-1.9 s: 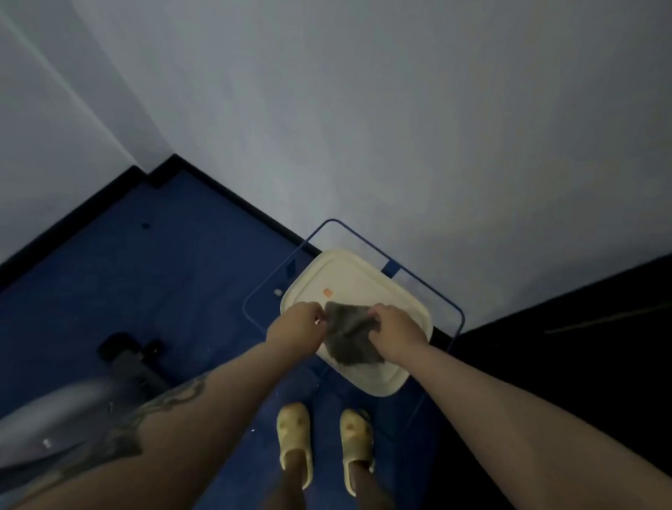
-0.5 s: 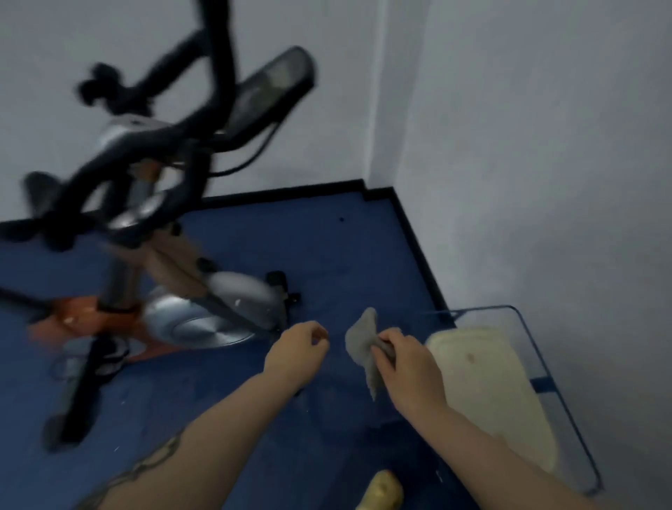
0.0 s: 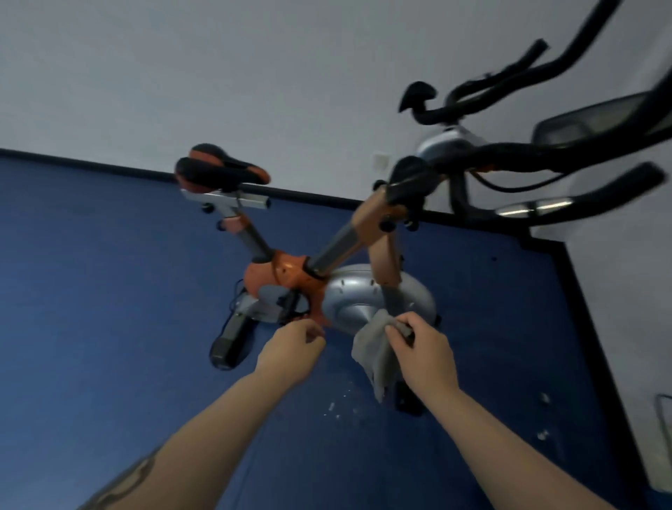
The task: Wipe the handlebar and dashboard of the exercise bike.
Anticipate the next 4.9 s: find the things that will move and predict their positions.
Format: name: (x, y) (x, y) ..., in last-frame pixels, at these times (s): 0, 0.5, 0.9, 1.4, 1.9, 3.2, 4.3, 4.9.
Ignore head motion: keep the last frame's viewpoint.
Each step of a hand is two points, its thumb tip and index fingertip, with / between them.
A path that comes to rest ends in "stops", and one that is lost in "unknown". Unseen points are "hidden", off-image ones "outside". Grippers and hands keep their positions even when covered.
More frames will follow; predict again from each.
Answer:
gray rag: (375, 350) (257, 271) (181, 217) (101, 184) (127, 140) (276, 88) (373, 79) (406, 98)
left hand: (320, 335)/(326, 333) (218, 266)/(224, 266) (150, 212)/(158, 213) (87, 170)/(98, 173) (125, 139)/(132, 142) (295, 85)/(295, 87) (404, 81)/(404, 80) (444, 87)/(436, 93)
right hand: (388, 325)/(390, 334) (260, 254)/(260, 255) (187, 208)/(184, 209) (114, 173)/(111, 174) (135, 136)/(134, 135) (283, 86)/(279, 84) (382, 69)/(384, 67) (418, 92)/(429, 88)

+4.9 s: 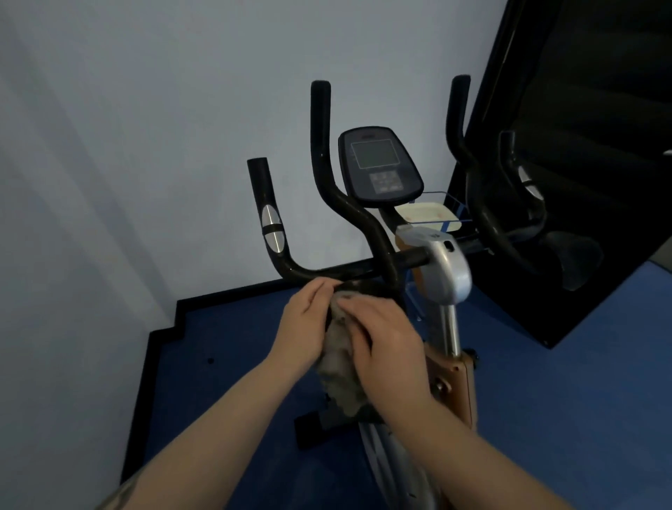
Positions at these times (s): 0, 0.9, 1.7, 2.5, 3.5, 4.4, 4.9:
gray rag: (340, 355) (352, 324) (394, 337) (385, 328) (373, 335) (342, 313) (354, 318)
left hand: (326, 281)/(351, 288) (335, 294)/(355, 283) (326, 281)/(354, 282) (322, 287)/(337, 309) (327, 287)/(347, 302) (306, 293)/(338, 301) (317, 314)/(334, 299)
right hand: (349, 321)/(341, 300) (351, 341)/(350, 306) (395, 304)/(389, 297) (348, 269)/(342, 269) (394, 288)/(390, 284) (343, 306)/(329, 278) (302, 294)/(307, 304)

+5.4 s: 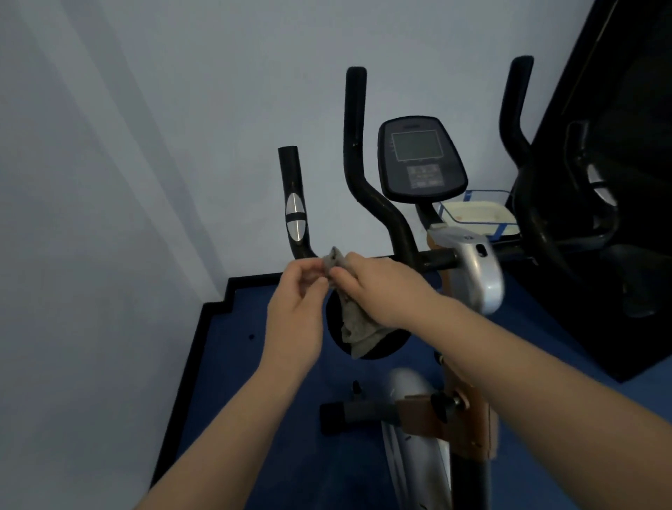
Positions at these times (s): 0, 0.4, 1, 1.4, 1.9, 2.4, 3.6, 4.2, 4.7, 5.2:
gray rag: (355, 312) (364, 304) (362, 312) (367, 311) (353, 284) (376, 301) (381, 309) (375, 273) (341, 316) (380, 303)
left hand: (319, 275)/(329, 262) (340, 281)/(351, 272) (338, 275)/(351, 279) (334, 275)/(351, 282) (331, 288)/(350, 299) (357, 262)/(366, 282) (356, 264)/(372, 282) (344, 277)/(366, 276) (315, 282)/(348, 281) (337, 293)/(353, 272)
right hand: (329, 271)/(346, 281) (377, 255)/(375, 249) (357, 279)/(369, 272) (364, 289)/(370, 268) (359, 370)/(350, 344) (377, 268)/(377, 258) (378, 265)/(397, 269) (365, 268)/(391, 256) (332, 345)/(328, 306) (390, 323)/(390, 281)

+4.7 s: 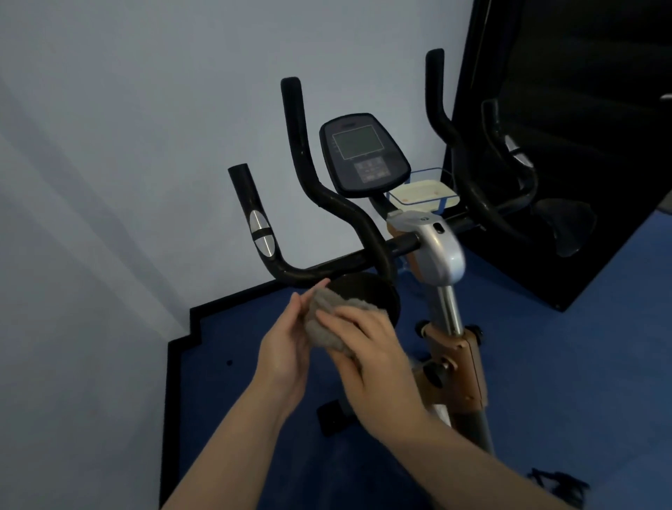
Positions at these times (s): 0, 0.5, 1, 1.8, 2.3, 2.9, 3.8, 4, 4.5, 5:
gray rag: (334, 319) (368, 297) (397, 259) (381, 283) (369, 285) (355, 289) (360, 287) (364, 279) (351, 268) (347, 318)
left hand: (301, 293)/(331, 284) (324, 298)/(334, 274) (331, 285)/(342, 269) (338, 291)/(319, 277) (323, 308)/(329, 326) (324, 308)/(330, 322) (321, 312)/(325, 284) (325, 306)/(343, 269) (315, 251)/(361, 257) (331, 255)/(360, 266)
right hand: (332, 347)/(319, 312) (380, 313)/(372, 275) (394, 246)/(390, 246) (377, 260)/(380, 282) (318, 272)/(329, 283) (324, 268)/(340, 286) (364, 269)/(348, 269) (367, 252)/(359, 267) (345, 283)/(342, 267) (350, 321)/(345, 296)

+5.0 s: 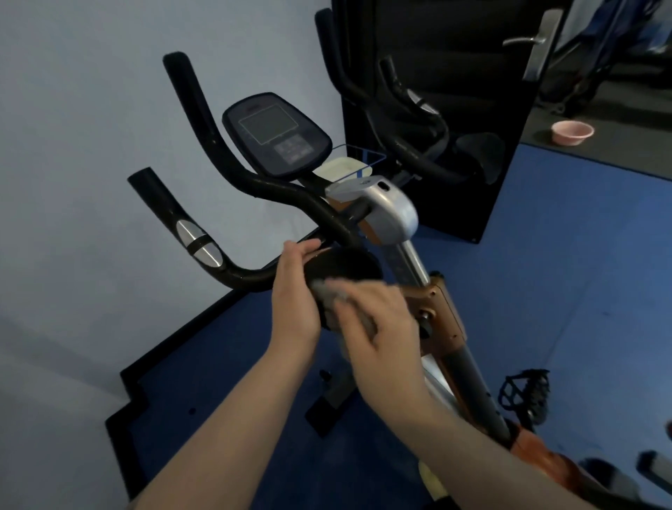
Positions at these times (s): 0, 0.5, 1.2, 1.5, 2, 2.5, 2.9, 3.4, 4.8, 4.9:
gray rag: (338, 299) (361, 237) (342, 220) (341, 260) (346, 250) (296, 268) (288, 293) (320, 265) (323, 291) (318, 266)
left hand: (294, 239)/(327, 243) (314, 234)/(334, 234) (293, 243)/(318, 236) (281, 258)/(306, 251) (280, 253)/(302, 246) (266, 278)/(296, 282) (338, 307)/(315, 314) (293, 287)/(294, 282) (289, 262)/(320, 250) (293, 262)/(323, 252)
right hand: (343, 300)/(328, 276) (371, 222)/(357, 225) (360, 201)/(343, 210) (338, 290)/(318, 281) (353, 243)/(332, 228) (287, 253)/(295, 261) (276, 277)/(285, 292) (318, 245)/(322, 252) (319, 291)/(313, 272) (321, 267)/(315, 246)

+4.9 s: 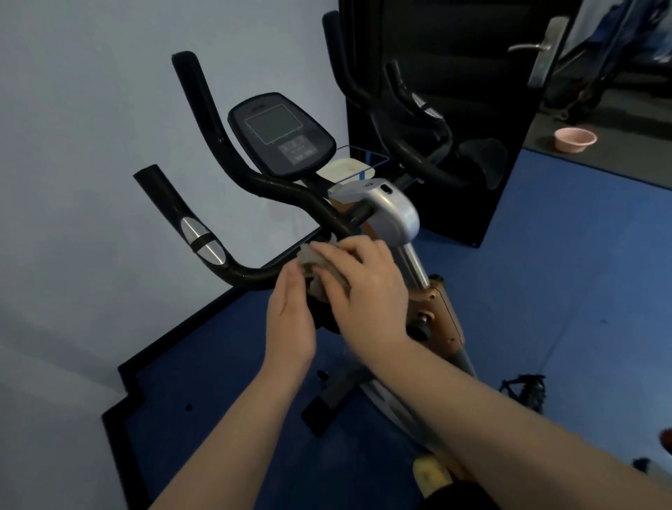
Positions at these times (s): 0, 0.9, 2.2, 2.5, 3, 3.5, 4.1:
gray rag: (320, 266) (369, 228) (393, 275) (383, 273) (342, 229) (378, 292) (306, 254)
left hand: (296, 262)/(326, 253) (321, 245)/(330, 251) (313, 247)/(324, 250) (322, 246)/(329, 248) (322, 243)/(331, 243) (319, 245)/(330, 244) (288, 252)/(296, 255)
right hand: (323, 267)/(318, 247) (368, 219)/(357, 202) (362, 236)/(364, 264) (368, 234)/(366, 260) (349, 215)/(348, 226) (393, 273)/(372, 287) (300, 237)/(316, 253)

